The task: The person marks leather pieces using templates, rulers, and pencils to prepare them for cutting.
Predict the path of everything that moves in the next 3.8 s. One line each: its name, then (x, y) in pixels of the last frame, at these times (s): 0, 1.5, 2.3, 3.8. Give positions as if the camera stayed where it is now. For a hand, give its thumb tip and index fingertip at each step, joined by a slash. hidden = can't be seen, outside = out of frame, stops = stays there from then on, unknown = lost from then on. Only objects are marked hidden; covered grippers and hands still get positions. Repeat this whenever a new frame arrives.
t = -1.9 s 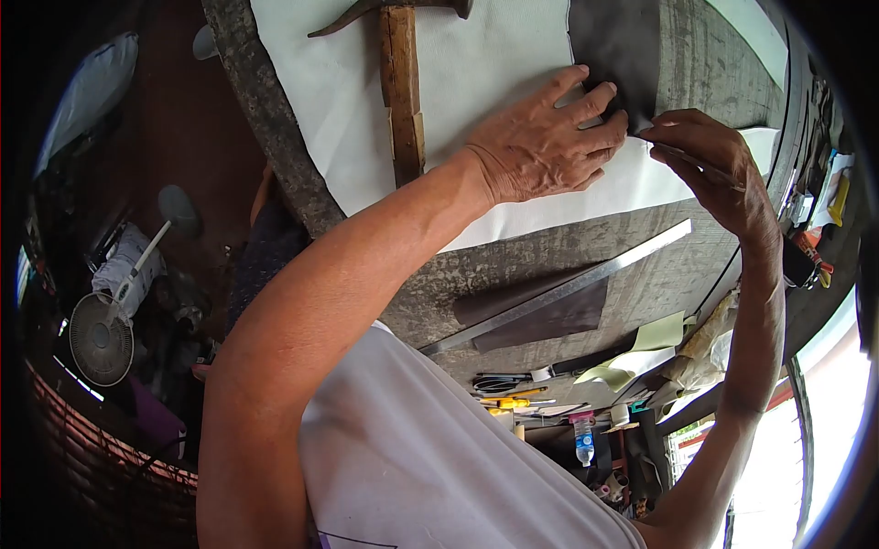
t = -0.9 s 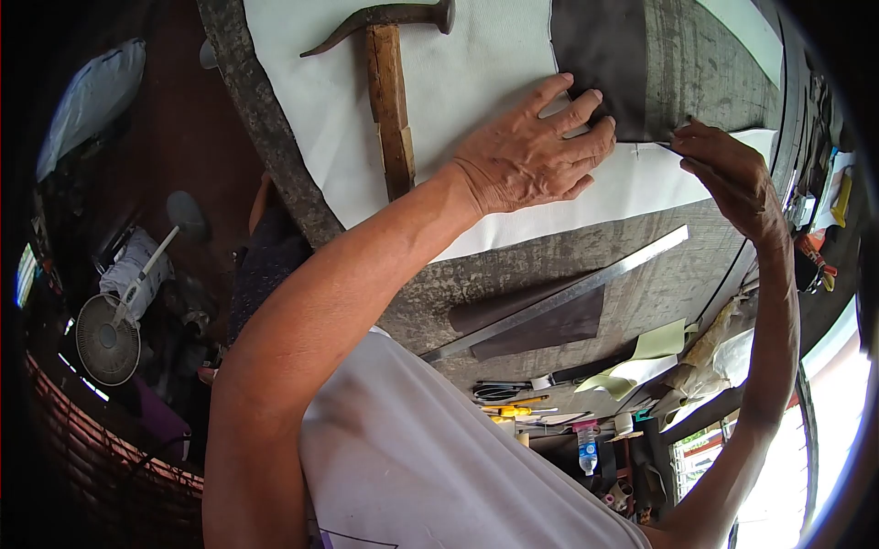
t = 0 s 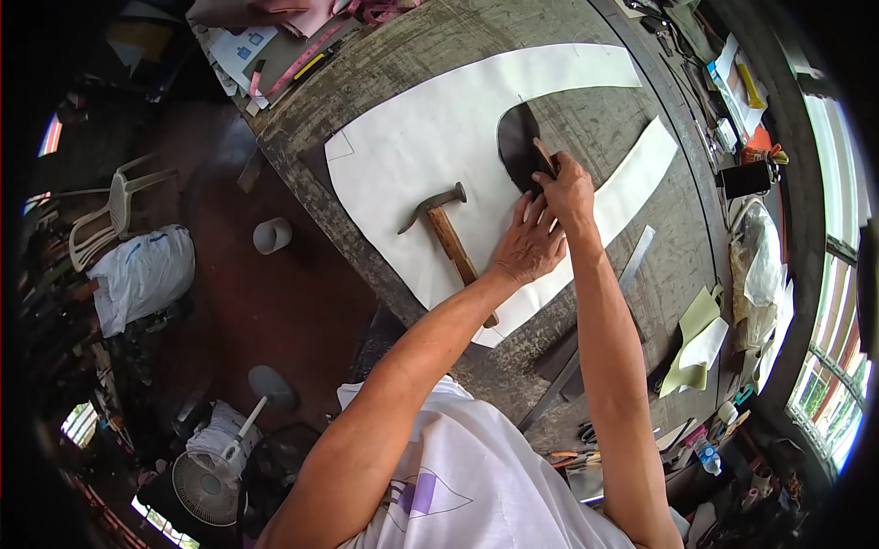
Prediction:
small flat cutting knife: (544, 154) (660, 196) (475, 377) (149, 372)
rounded dark leather offcut: (521, 145) (635, 179) (439, 356) (161, 383)
left hand: (560, 242)/(563, 214) (495, 129)/(503, 107) (427, 367)/(446, 325) (167, 383)/(161, 377)
right hand: (536, 175)/(552, 163) (635, 197)/(641, 206) (436, 390)/(452, 367) (157, 391)/(159, 385)

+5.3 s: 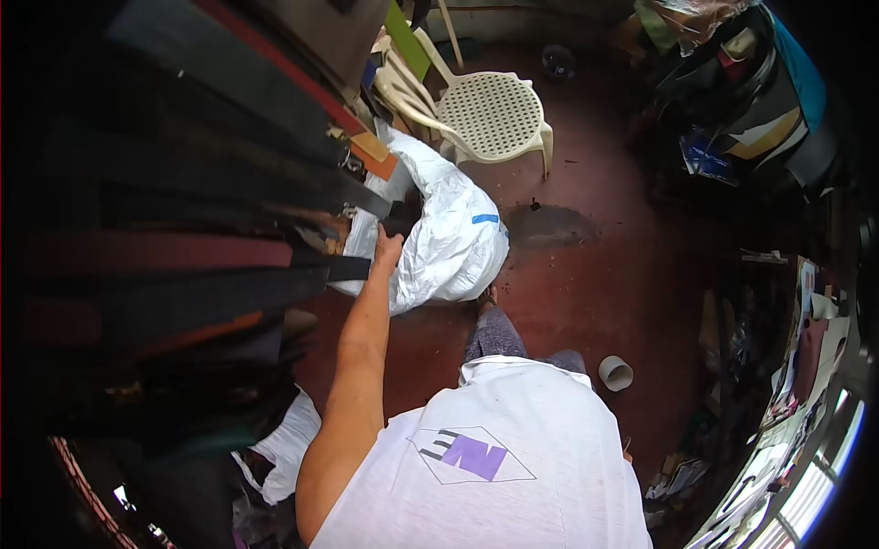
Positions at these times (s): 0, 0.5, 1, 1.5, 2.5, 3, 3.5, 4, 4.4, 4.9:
small flat cutting knife: hidden hidden (580, 494) (629, 511) (697, 527) (738, 508) (698, 545) (698, 541) outside outside
long metal ruler: (713, 525) (713, 525) (713, 525) (713, 525) (713, 525) (713, 525) (716, 519) (717, 515) (717, 523) outside
small rectangular dark leather piece: (717, 525) (717, 525) (717, 525) (717, 525) (717, 525) (717, 525) (717, 525) (717, 527) (716, 522) outside
left hand: (403, 238)/(382, 227) (604, 309)/(616, 293) unknown
right hand: (618, 444)/(613, 449) (586, 449)/(580, 452) (576, 492)/(571, 489) (548, 489)/(540, 488) (699, 524)/(696, 522) (733, 511)/(733, 511) (699, 542)/(698, 544) (697, 540)/(696, 543) outside outside

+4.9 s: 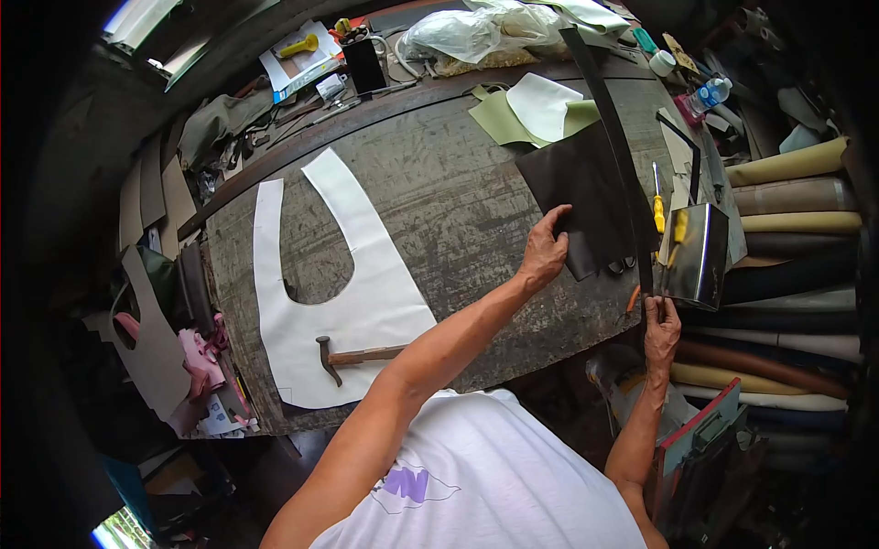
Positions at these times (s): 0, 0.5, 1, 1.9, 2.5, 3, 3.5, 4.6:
small flat cutting knife: (581, 293) (583, 280) (510, 319) (498, 325) stops
wooden-handled hammer: (360, 357) (360, 357) (360, 357) (354, 357) (353, 358) (352, 359) (503, 298) (499, 315)
long metal ruler: (622, 158) (527, 211) (529, 231) stops
small rectangular dark leather piece: (584, 196) (542, 224) stops
left hand: (565, 235)/(570, 208) (515, 265)/(514, 242) (298, 366)/(292, 354) (274, 321)/(256, 313) (249, 300)/(262, 289) (270, 334)/(269, 326) (344, 393)/(328, 370) (348, 393)/(331, 366)
right hand: (649, 296)/(647, 305) (579, 282)/(586, 276) (506, 324)/(510, 307) (372, 368)/(359, 348) (369, 367)/(359, 348) (369, 364)/(360, 350) (509, 314)/(514, 297) (389, 361)/(399, 353)

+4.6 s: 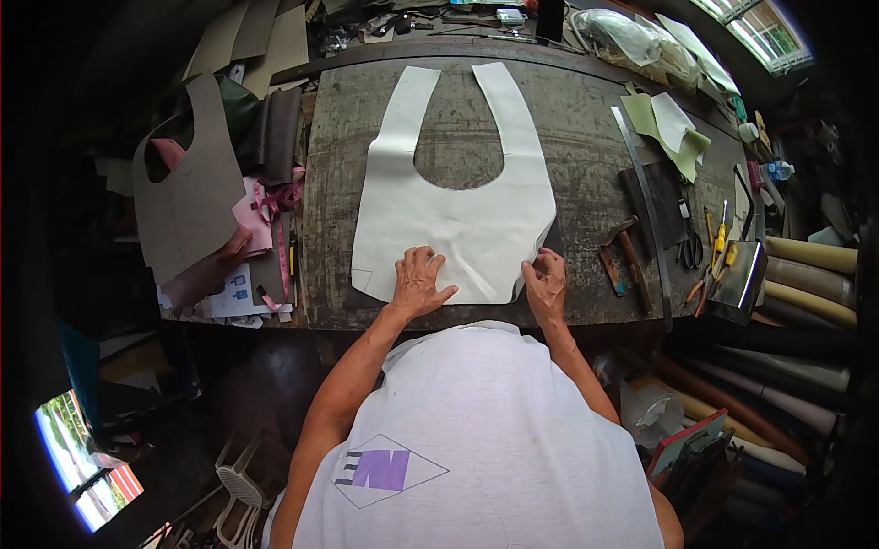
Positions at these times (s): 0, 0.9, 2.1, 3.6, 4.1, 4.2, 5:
white U-shaped bag template: (453, 226) (419, 217) (426, 218) (437, 218) (296, 206) (300, 200) (287, 205)
dark brown cut leather panel: (549, 240) (511, 235) (514, 228) (553, 244) (541, 254) (543, 254) (555, 220)
left hand: (452, 292)/(442, 258) (393, 227)/(391, 225) (390, 222)/(375, 216) (397, 222)/(382, 220) (268, 234)/(254, 225) (281, 231)/(264, 217) (496, 193)/(499, 160)
right hand: (524, 265)/(533, 262) (555, 276)/(574, 264) (546, 251)/(554, 251) (635, 281)/(642, 284) (631, 282)/(638, 285) (632, 284)/(635, 286) (606, 275)/(603, 281)

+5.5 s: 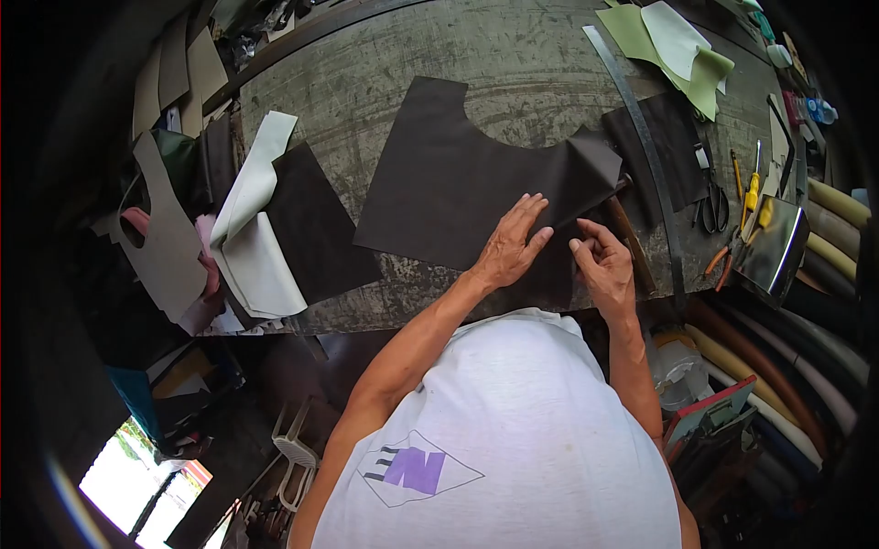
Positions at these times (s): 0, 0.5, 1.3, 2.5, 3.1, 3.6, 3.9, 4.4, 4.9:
dark brown cut leather panel: (481, 192) (460, 170) (439, 174) (433, 173) (432, 176) (434, 182) (435, 184) (433, 183) (439, 170)
left hand: (545, 234)/(540, 203) (421, 172)/(423, 182) (382, 177)/(379, 171) (373, 173)/(369, 171) (365, 185)/(358, 182) (357, 236)/(344, 233) (361, 242)/(342, 234) (362, 241)/(343, 233) (385, 203)/(366, 182)
right hand: (571, 243)/(573, 225) (410, 213)/(413, 195) (463, 206)/(462, 170) (457, 203)/(460, 163) stops

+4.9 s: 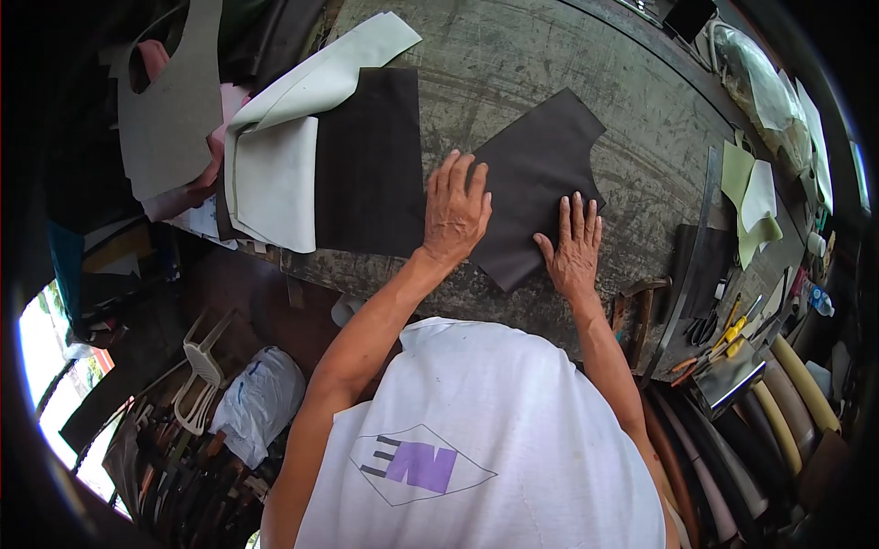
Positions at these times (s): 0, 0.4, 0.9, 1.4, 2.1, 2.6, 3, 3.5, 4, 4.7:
dark brown cut leather panel: (533, 185) (521, 198) (515, 195) (516, 198) (517, 178) (520, 181) (520, 181) (535, 194) (533, 189) (547, 262)
left hand: (484, 197)/(482, 166) (573, 166)/(577, 131) (575, 161)/(579, 126) (574, 161)/(580, 126) (573, 219)/(610, 210) (580, 238)/(608, 214) (583, 242)/(614, 211) (472, 185)/(455, 155) (476, 196)/(471, 189) (557, 371)/(601, 371)
right hand: (537, 235)/(565, 199) (537, 236)/(565, 199) (539, 241)/(571, 205) (552, 243)/(595, 212) (551, 247)/(585, 223) (514, 301)/(535, 277) (499, 321)/(507, 299) (593, 280)/(603, 261) (592, 169)/(609, 151) (637, 328)/(689, 267)

